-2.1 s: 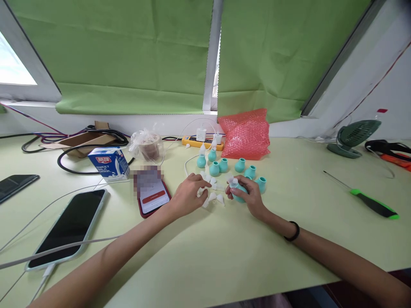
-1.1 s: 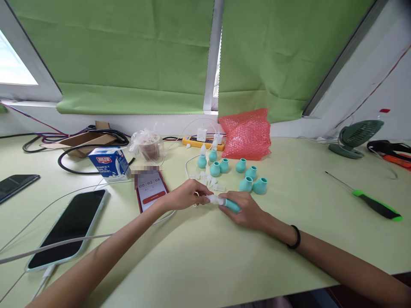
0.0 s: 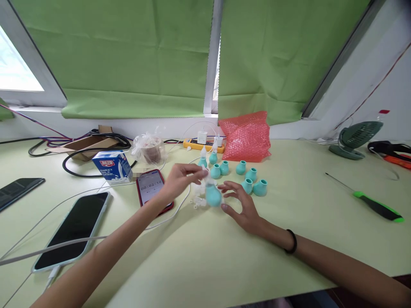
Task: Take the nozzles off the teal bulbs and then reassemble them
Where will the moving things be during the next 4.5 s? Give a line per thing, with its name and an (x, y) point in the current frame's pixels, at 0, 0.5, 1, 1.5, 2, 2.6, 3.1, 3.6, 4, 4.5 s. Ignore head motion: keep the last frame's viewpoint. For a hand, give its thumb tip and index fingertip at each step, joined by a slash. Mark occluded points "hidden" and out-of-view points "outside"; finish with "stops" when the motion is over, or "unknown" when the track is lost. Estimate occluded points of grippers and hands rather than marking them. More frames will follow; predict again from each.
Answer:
teal rubber bulb: (213, 197) (192, 173) (193, 167) stops
white cone nozzle tip: (205, 175) (188, 162) (192, 154) stops
clear plastic nozzle connector: hidden hidden hidden hidden hidden hidden (228, 199) (225, 197) (224, 199) (216, 210)
left hand: (209, 174)/(210, 177) (190, 165)/(192, 164) (195, 153)/(196, 152) (193, 152)/(193, 151) (197, 153)/(196, 151) (214, 196)/(216, 191) (210, 202)/(211, 201) (207, 201)/(209, 199) (208, 201)/(210, 200) (211, 203)/(214, 199)
right hand: (223, 204)/(223, 186) (219, 207)/(217, 201) (219, 207)/(216, 201) (223, 205)/(219, 196) (219, 205)/(216, 202) (224, 198)/(221, 195) (225, 199)/(222, 196) (224, 197)/(218, 194) (224, 199)/(219, 196) (226, 217)/(219, 221)

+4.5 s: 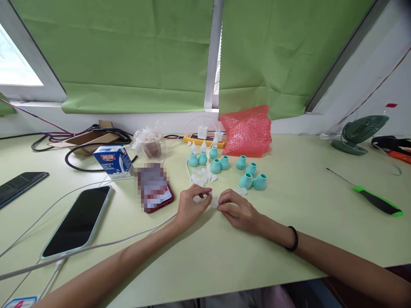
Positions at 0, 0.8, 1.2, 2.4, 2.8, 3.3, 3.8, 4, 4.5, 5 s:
clear plastic nozzle connector: (215, 203) (217, 206) (216, 206) (214, 207) (216, 208) (214, 206) (213, 207) (214, 206) (209, 202) (206, 201)
left hand: (210, 197)/(213, 192) (214, 204)/(220, 198) (210, 204)/(218, 198) (212, 217)/(219, 202) (219, 210)/(221, 212) (221, 213)/(220, 202) (222, 215)/(219, 205) (221, 214)/(220, 204) (218, 205)/(216, 202) (215, 203)/(210, 203)
right hand: (224, 210)/(218, 214) (221, 212)/(221, 206) (220, 213)/(221, 205) (220, 213)/(221, 200) (223, 214)/(222, 209) (222, 210)/(218, 202) (222, 211)/(217, 205) (222, 212)/(217, 204) (230, 200)/(227, 187) (246, 178)/(249, 176)

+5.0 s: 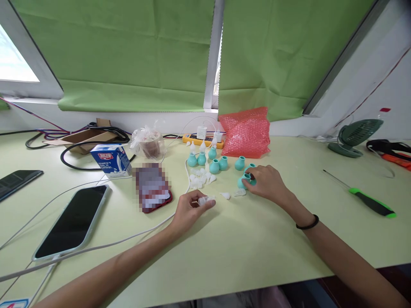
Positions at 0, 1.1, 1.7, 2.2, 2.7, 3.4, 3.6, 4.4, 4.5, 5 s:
teal rubber bulb: (244, 181) (215, 216) (206, 216) (208, 218) (211, 220) (209, 219) (207, 215) (205, 216) (206, 217) (207, 220)
white cone nozzle tip: (226, 196) (226, 196) (226, 196) (226, 196) (226, 196) (226, 195) (227, 195) (225, 206) stops
clear plastic nozzle connector: (205, 201) (220, 216) (220, 213) (219, 213) (220, 216) (218, 211) (216, 208) (217, 210) stops
left hand: (214, 203)/(209, 203) (222, 221)/(220, 217) (211, 218)/(210, 218) (210, 219)/(208, 220) (218, 220)/(211, 219) (219, 216)/(213, 213) (218, 214)/(212, 211) (218, 216)/(214, 214) (218, 217)/(213, 216) (219, 219)/(213, 218)
right hand: (245, 178)/(248, 177) (227, 220)/(221, 215) (227, 218)/(219, 210) (220, 217)/(223, 221) (219, 215)/(223, 223) (225, 196)/(224, 195) (226, 196)/(226, 194) (230, 210)/(224, 204) (230, 211)/(224, 206) (229, 213)/(222, 208)

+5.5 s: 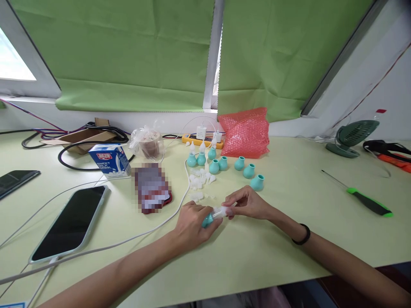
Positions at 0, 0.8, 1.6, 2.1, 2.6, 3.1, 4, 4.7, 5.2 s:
teal rubber bulb: (207, 221) (230, 179) (231, 172) stops
white cone nozzle tip: (227, 210) (238, 164) (236, 158) stops
clear plastic nozzle connector: (218, 214) (235, 170) (234, 163) stops
clear plastic nozzle connector: hidden hidden hidden (200, 197) (211, 203) (212, 205) (218, 204) stops
left hand: (220, 219)/(212, 219) (204, 198)/(210, 190) (196, 200)/(201, 187) (203, 197)/(208, 191) (211, 209)/(211, 192) (211, 211)/(215, 196) (212, 210)/(217, 202) (214, 213)/(221, 212) (215, 211)/(219, 202)
right hand: (228, 215)/(222, 209) (237, 157)/(238, 164) (209, 188)/(205, 185) (213, 184)/(211, 187) (222, 205)/(218, 201) (223, 207)/(220, 206) (222, 205)/(216, 199) (219, 212)/(220, 207) (223, 201)/(221, 209)

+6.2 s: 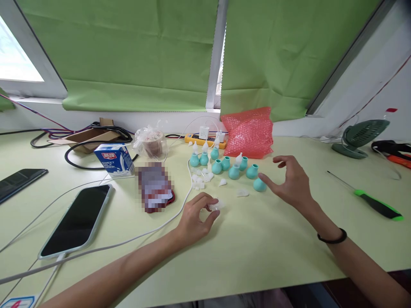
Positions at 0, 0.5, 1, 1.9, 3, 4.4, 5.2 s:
teal rubber bulb: (260, 184) (266, 180) (235, 205) (237, 209) (241, 204) (240, 200) (237, 208)
clear plastic nozzle connector: (215, 206) (212, 202) (216, 203) (221, 209) (226, 202) (228, 194) (221, 204)
left hand: (217, 211)/(219, 204) (215, 207)/(217, 199) (218, 207)/(218, 199) (222, 215)/(226, 207) (209, 206)/(215, 194) (206, 196)/(214, 190) (211, 191)/(220, 184)
right hand: (261, 177)/(272, 161) (261, 187)/(266, 180) (236, 212)/(232, 201) (231, 213)/(230, 209) (229, 212)/(232, 206) (230, 203)/(234, 206) (227, 214)/(226, 203)

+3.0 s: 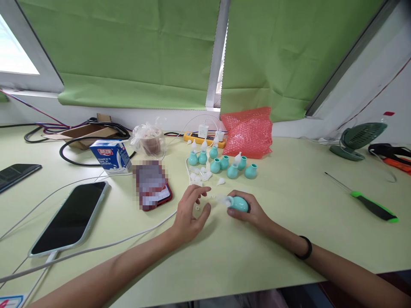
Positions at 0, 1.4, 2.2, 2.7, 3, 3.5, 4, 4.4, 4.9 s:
white cone nozzle tip: hidden hidden hidden (205, 182) (211, 191) (214, 194) stops
left hand: (207, 205)/(212, 193) (204, 195)/(212, 189) (209, 190)/(218, 183) (207, 186)/(208, 175) (214, 190)/(208, 185) (217, 194)/(218, 192) (219, 195)/(219, 194) (217, 193)/(218, 192) (213, 187)/(221, 192)
right hand: (227, 212)/(230, 206) (227, 203)/(231, 205) (224, 213)/(224, 203) (224, 207)/(225, 201) (225, 204)/(228, 200) (228, 208)/(229, 202) (226, 210)/(227, 203) (225, 207)/(226, 201) (225, 200)/(226, 202)

